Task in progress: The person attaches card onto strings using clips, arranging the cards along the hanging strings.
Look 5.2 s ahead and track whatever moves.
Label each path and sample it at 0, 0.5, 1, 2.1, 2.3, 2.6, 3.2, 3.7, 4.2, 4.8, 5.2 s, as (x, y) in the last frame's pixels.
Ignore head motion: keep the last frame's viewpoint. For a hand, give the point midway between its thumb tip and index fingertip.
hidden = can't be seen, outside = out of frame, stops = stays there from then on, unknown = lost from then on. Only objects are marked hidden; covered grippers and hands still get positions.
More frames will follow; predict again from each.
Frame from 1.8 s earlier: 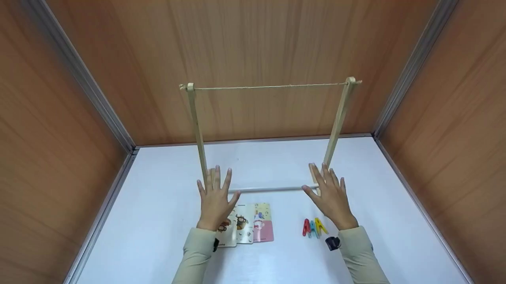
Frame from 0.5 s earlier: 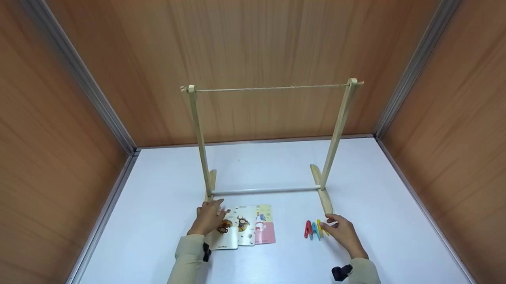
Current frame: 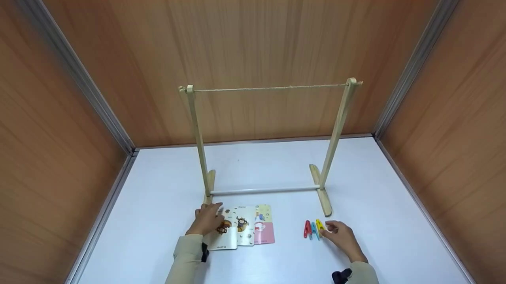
white monkey card: (225, 229) (224, 229) (226, 229) (225, 229) (225, 229) (226, 230) (226, 231) (228, 234) (230, 234) (236, 233) (241, 231)
left hand: (220, 210) (220, 213) (219, 217) (219, 217) (219, 218) (218, 217) (218, 217) (220, 216) (222, 213) (226, 212) (231, 211)

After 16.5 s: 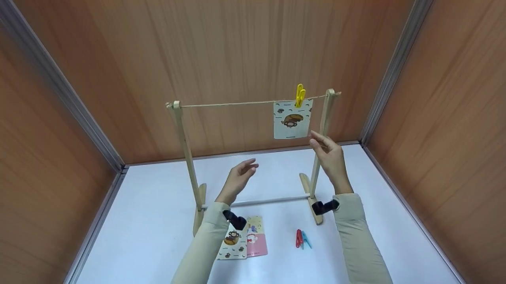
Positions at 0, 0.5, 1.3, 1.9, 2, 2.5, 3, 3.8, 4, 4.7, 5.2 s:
left hand: (252, 164) (240, 188) (226, 208) (223, 216) (223, 217) (222, 220) (221, 223) (221, 225) stops
right hand: (308, 137) (307, 164) (304, 193) (303, 211) (304, 214) (304, 228) (305, 236) (300, 241) stops

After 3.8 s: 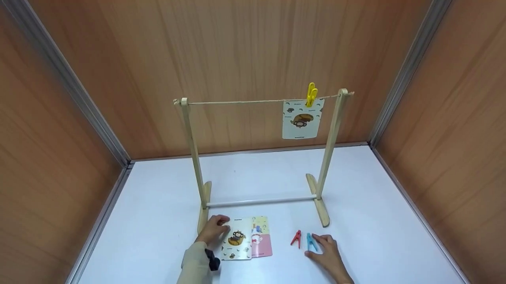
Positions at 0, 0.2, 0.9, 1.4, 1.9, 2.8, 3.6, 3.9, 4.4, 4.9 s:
right hand: (305, 244) (305, 243) (305, 244) (307, 243) (307, 243) (307, 242) (309, 239) (311, 238) (314, 235) (317, 235)

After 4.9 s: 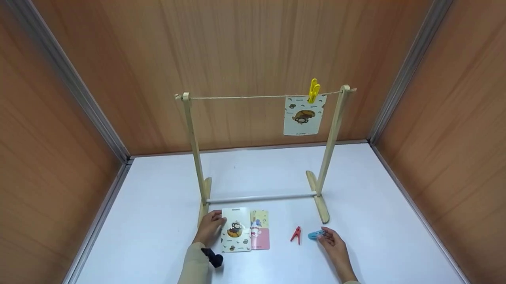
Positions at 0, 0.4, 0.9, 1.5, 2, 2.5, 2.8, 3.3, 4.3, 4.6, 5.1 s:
white monkey card: (236, 230) (236, 228) (236, 228) (236, 222) (242, 214) (248, 199) (253, 189) (258, 171) (263, 151) (264, 147) (266, 139)
blue clothespin: (315, 235) (316, 236) (315, 236) (312, 229) (310, 219) (308, 203) (305, 192) (303, 173) (294, 143) (291, 137) (287, 122)
left hand: (221, 216) (220, 215) (220, 215) (221, 210) (226, 201) (233, 187) (236, 177) (241, 161) (245, 140) (246, 136) (248, 128)
right hand: (317, 231) (317, 231) (315, 230) (311, 223) (309, 213) (307, 198) (305, 187) (302, 167) (294, 137) (292, 130) (290, 116)

